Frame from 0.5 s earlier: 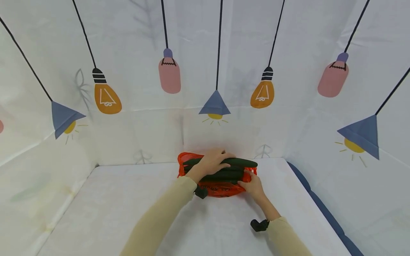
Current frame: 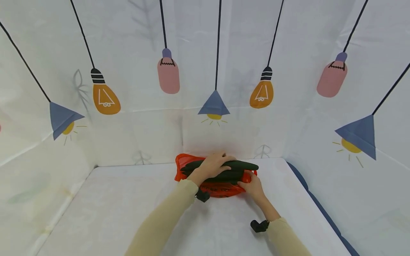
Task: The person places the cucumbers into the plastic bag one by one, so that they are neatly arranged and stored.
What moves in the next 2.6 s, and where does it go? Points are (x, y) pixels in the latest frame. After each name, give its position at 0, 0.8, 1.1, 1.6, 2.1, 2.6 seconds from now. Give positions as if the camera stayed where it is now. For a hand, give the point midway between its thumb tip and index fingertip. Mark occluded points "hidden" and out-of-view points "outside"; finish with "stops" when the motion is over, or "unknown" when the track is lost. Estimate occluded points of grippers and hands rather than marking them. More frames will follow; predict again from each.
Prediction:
left hand: (235, 166) (224, 169) stops

